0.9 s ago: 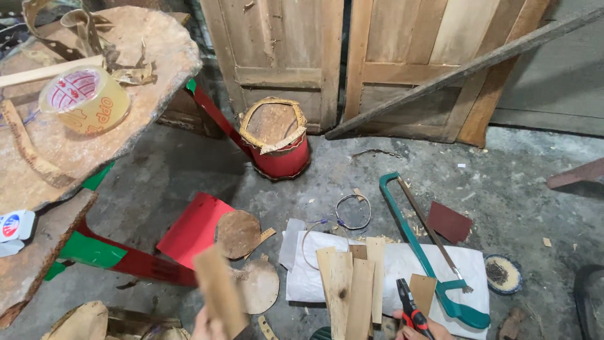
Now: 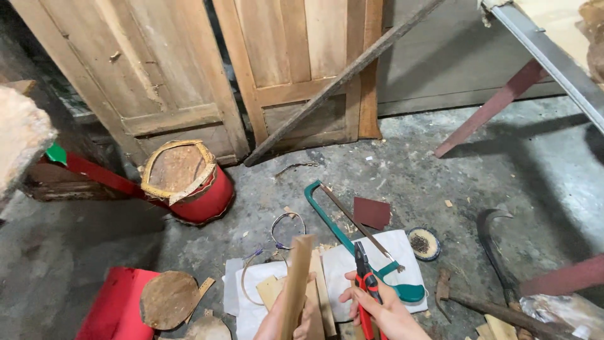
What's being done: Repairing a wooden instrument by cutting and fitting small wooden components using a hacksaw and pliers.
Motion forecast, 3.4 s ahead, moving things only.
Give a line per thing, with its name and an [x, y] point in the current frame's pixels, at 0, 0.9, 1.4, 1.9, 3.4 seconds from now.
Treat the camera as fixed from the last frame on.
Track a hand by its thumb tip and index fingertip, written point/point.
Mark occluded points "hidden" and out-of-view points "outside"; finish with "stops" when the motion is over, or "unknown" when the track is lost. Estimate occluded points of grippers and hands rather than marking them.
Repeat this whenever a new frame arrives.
light wooden slat: [296, 286] [237, 279] [238, 282] [244, 257] [337, 228]
red and black pliers: [365, 282] hidden hidden [397, 310] [318, 313]
left hand: [292, 280]/[311, 277] [210, 267]/[264, 254] [212, 270]/[259, 257] [226, 247]/[255, 236] [322, 253]/[341, 228]

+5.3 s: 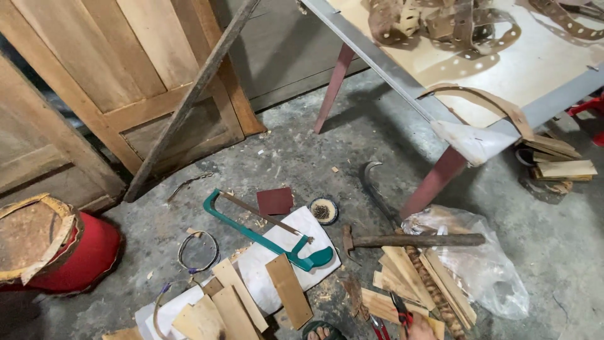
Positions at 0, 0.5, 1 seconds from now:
red and black pliers: [403, 313] [398, 302] [407, 288]
right hand: [397, 325]/[409, 315] [394, 306]/[409, 296] [354, 277]/[357, 256]

